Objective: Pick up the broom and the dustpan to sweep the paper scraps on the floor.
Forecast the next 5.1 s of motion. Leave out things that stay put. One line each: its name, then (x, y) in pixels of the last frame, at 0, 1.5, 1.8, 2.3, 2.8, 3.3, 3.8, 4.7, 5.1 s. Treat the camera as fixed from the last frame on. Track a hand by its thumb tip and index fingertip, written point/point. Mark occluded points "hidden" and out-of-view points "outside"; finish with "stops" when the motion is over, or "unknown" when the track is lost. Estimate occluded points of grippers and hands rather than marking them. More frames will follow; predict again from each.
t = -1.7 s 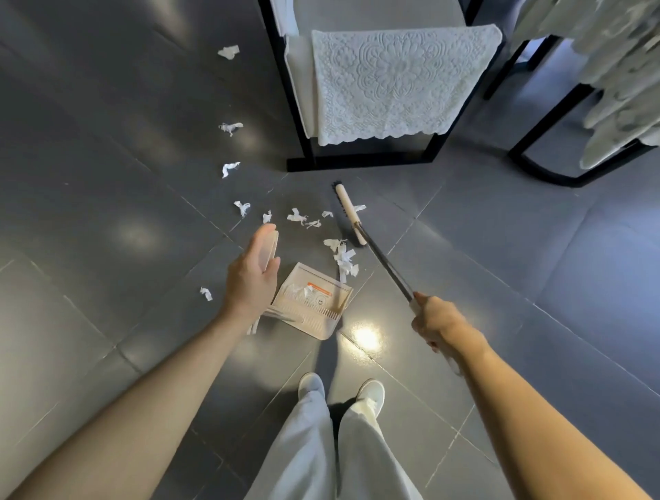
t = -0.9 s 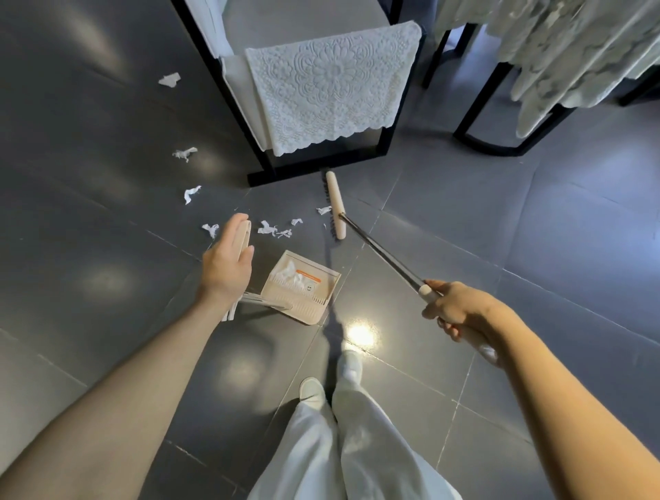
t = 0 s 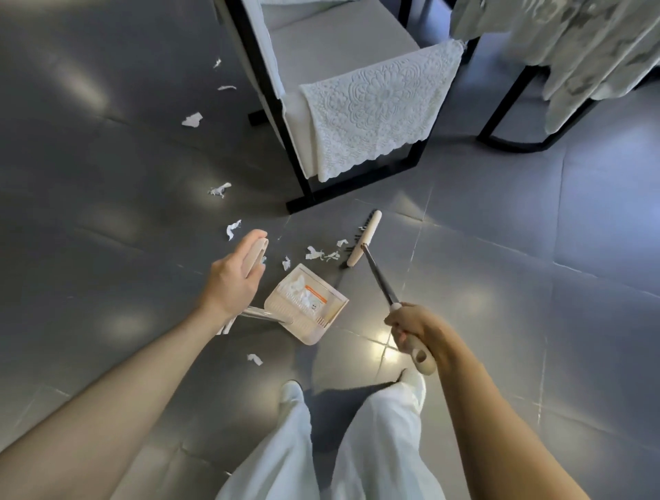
long-handled beige broom: (375, 270) (192, 299) (157, 387) (70, 456) (11, 385) (30, 283) (158, 249) (143, 234) (72, 225)
long-handled beige dustpan: (305, 304) (84, 305) (33, 364) outside outside outside (21, 246) (0, 216) (4, 205)
bunch of shredded paper scraps: (323, 254) (323, 254) (323, 254) (323, 254) (323, 254) (37, 240) (134, 230) (125, 218) (49, 211)
left hand: (260, 263)/(264, 233) (70, 253)/(82, 227) (8, 297)/(23, 269) outside outside outside (7, 197)/(19, 173) outside (4, 152)/(13, 130)
right hand: (390, 324)/(387, 323) (179, 372)/(177, 362) (128, 463)/(122, 454) outside outside outside/(6, 333) (131, 303)/(134, 299) (115, 288)/(135, 283) (36, 286)/(71, 270)

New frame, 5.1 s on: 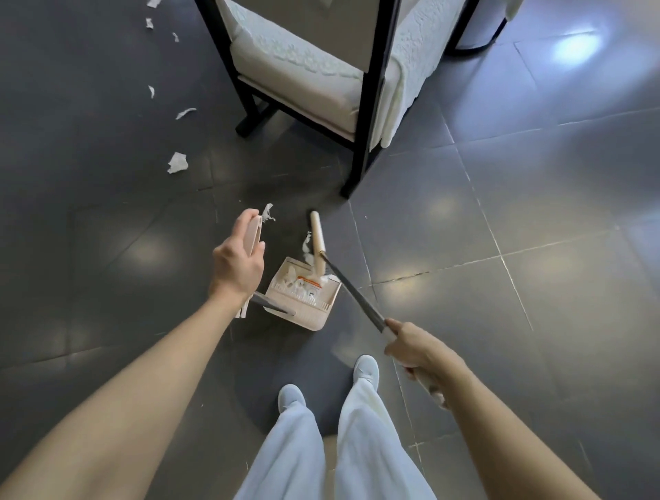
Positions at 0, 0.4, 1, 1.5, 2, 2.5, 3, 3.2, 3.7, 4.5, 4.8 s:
long-handled beige broom: (345, 281) (338, 253) (284, 274) (335, 243) (424, 219) (384, 226) (376, 193) (348, 222) (276, 194) (203, 208) (180, 227)
long-handled beige dustpan: (302, 295) (273, 300) (232, 288) (255, 282) (324, 258) (326, 255) (309, 254) (302, 251) (228, 254) (103, 224) (104, 227)
twisted white paper scrap: (267, 213) (267, 213) (267, 213) (267, 213) (267, 213) (267, 213) (267, 213) (267, 213) (267, 213) (253, 220) hidden
tiny curled paper shred: hidden hidden hidden (308, 239) (308, 239) (308, 239) (308, 239) (308, 240) (262, 231) stops
left hand: (260, 241)/(255, 211) (221, 250)/(215, 219) (189, 229)/(180, 198) (212, 235)/(207, 203) (269, 214)/(265, 184) (257, 225)/(250, 197) (243, 219)/(236, 192) (236, 211)/(229, 184) (159, 215)/(150, 182) (73, 173)/(65, 141) (75, 175)/(67, 144)
right hand: (396, 347)/(381, 321) (389, 321)/(377, 295) (340, 317)/(326, 301) (393, 315)/(379, 288) (465, 271)/(448, 260) (407, 275)/(398, 275) (414, 238)/(401, 235) (388, 262)/(374, 261) (319, 246)/(310, 235) (231, 257)/(243, 234) (230, 280)/(236, 251)

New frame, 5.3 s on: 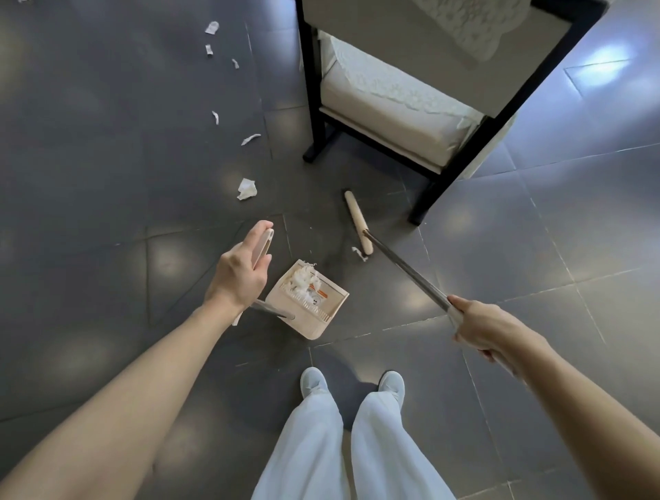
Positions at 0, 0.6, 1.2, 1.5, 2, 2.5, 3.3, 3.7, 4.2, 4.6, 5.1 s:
long-handled beige broom: (397, 260) (318, 290) (282, 184) (251, 121) (196, 116) (172, 107) (252, 215) (169, 219) (140, 127) (146, 48) (159, 27)
long-handled beige dustpan: (305, 300) (286, 292) (218, 201) (198, 152) (152, 122) (113, 114) (137, 202) (138, 197) (84, 118) (70, 53) (73, 27)
broad white paper scrap: (246, 189) (246, 189) (246, 189) (246, 189) (170, 109) hidden hidden hidden hidden hidden hidden
long thin paper strip: (251, 138) (251, 138) (251, 138) (251, 138) (251, 138) (251, 138) (251, 138) (251, 138) (251, 138) (251, 138) (184, 74)
left hand: (267, 255)/(268, 222) (240, 240)/(237, 208) (166, 164)/(154, 134) (138, 119)/(128, 90) (107, 81)/(98, 54) (89, 79)/(91, 54) (124, 154)/(135, 126) (140, 141)/(151, 113) (52, 72)/(55, 43) (33, 9)/outside outside
right hand: (462, 329)/(448, 290) (387, 355)/(369, 315) (343, 237)/(334, 208) (303, 161)/(297, 149) (231, 140)/(234, 138) (186, 160)/(209, 142) (237, 282)/(260, 268) (158, 284)/(195, 259) (132, 191)/(170, 168) (145, 96)/(175, 84) (165, 59)/(180, 60)

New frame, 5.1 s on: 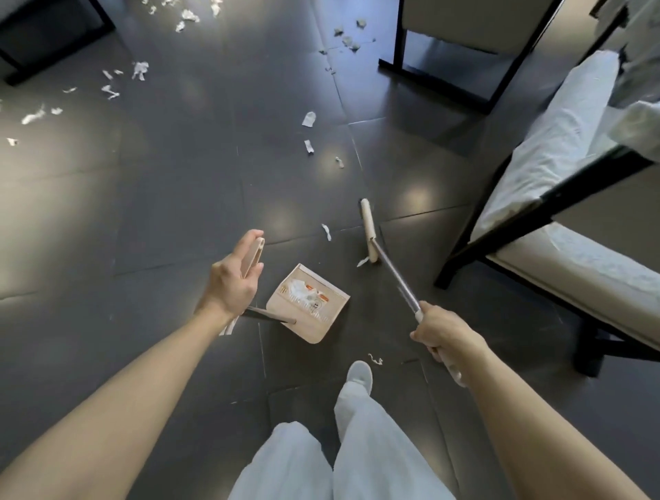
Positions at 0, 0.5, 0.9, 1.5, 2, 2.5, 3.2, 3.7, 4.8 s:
long-handled beige broom: (390, 265) (344, 378) (385, 445) (297, 403) (259, 386) (283, 271) (285, 188) (296, 94) outside
long-handled beige dustpan: (306, 304) (254, 397) (246, 433) (221, 437) (202, 406) (207, 324) (250, 205) (225, 109) (200, 1)
long thin paper strip: (363, 262) (310, 339) (310, 339) (310, 339) hidden hidden hidden hidden hidden
left hand: (258, 264)/(260, 232) (215, 339)/(228, 306) (217, 372)/(232, 340) (188, 372)/(200, 337) (171, 340)/(175, 305) (165, 280)/(165, 248) (207, 160)/(207, 132) (189, 71)/(190, 44) outside
right hand: (420, 331)/(420, 310) (375, 495)/(391, 435) outside outside/(329, 464) (291, 480)/(296, 430) (320, 346)/(328, 308) (327, 240)/(329, 213) (308, 142)/(326, 128) (261, 24)/(266, 28)

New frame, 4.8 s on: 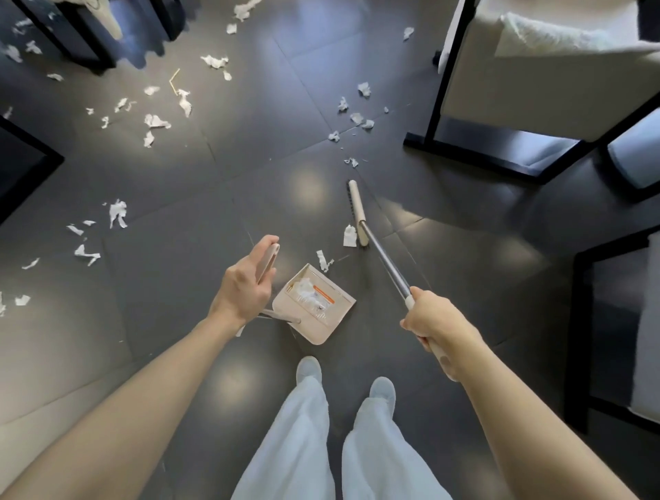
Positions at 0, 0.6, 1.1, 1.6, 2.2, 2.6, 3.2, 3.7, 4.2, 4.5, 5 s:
long-handled beige broom: (381, 252) (329, 240) (345, 168) (381, 68) (344, 44) outside (360, 6) outside outside outside outside
long-handled beige dustpan: (312, 304) (286, 261) (286, 189) (315, 81) (315, 41) (298, 9) outside outside outside outside outside
flat white paper scrap: (350, 236) (305, 236) hidden hidden hidden hidden hidden hidden hidden hidden hidden
pair of crumpled paper wads: (362, 122) (362, 122) (362, 122) (362, 122) (362, 122) outside (337, 0) hidden hidden hidden hidden
crumpled white paper scrap: (342, 104) (342, 104) (342, 104) (342, 104) (342, 104) (342, 104) outside outside outside hidden hidden
left hand: (271, 271)/(277, 239) (244, 218)/(244, 189) (245, 155)/(244, 128) (285, 53)/(288, 24) (284, 9)/outside outside outside outside outside outside outside
right hand: (416, 318)/(411, 305) (380, 290)/(368, 267) (391, 219)/(389, 192) (409, 101)/(406, 99) (381, 66)/(374, 65) (385, 21)/(385, 16) (388, 24)/(386, 28) outside outside/(347, 2) outside outside

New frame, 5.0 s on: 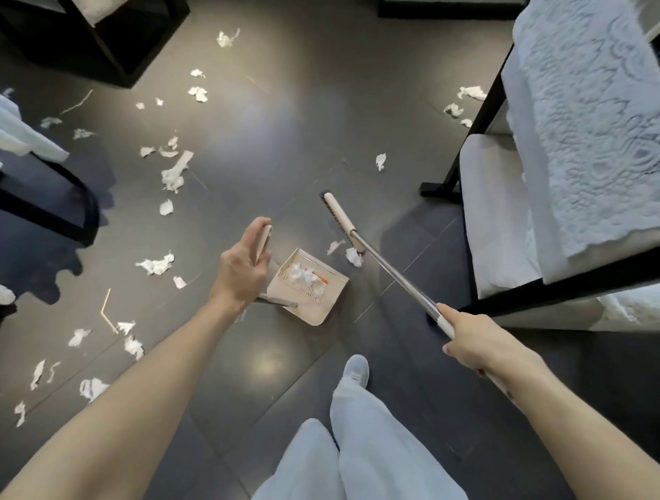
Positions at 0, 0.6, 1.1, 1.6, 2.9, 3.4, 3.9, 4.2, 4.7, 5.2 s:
long-handled beige broom: (387, 267) (355, 237) (357, 201) (323, 200) (405, 63) outside outside outside outside outside
long-handled beige dustpan: (306, 288) (308, 223) (296, 201) (295, 189) (359, 36) outside outside outside outside outside
crumpled white paper wad: (354, 257) (318, 220) hidden hidden hidden hidden hidden hidden hidden hidden
oblong crumpled paper scrap: (381, 161) (381, 161) (381, 161) (381, 161) (390, 48) outside hidden hidden hidden hidden
curled white paper scrap: (454, 109) (454, 109) (454, 109) (454, 109) (454, 109) (454, 109) (454, 109) (454, 109) outside hidden
left hand: (267, 252)/(267, 222) (290, 178)/(302, 149) (284, 156)/(294, 129) (287, 134)/(297, 110) outside outside outside outside outside outside
right hand: (450, 339)/(437, 298) (389, 294)/(393, 266) (370, 277)/(389, 247) (343, 251)/(356, 231) (405, 91)/(417, 92) (408, 22)/(423, 29) outside (497, 3)/(512, 8) outside outside

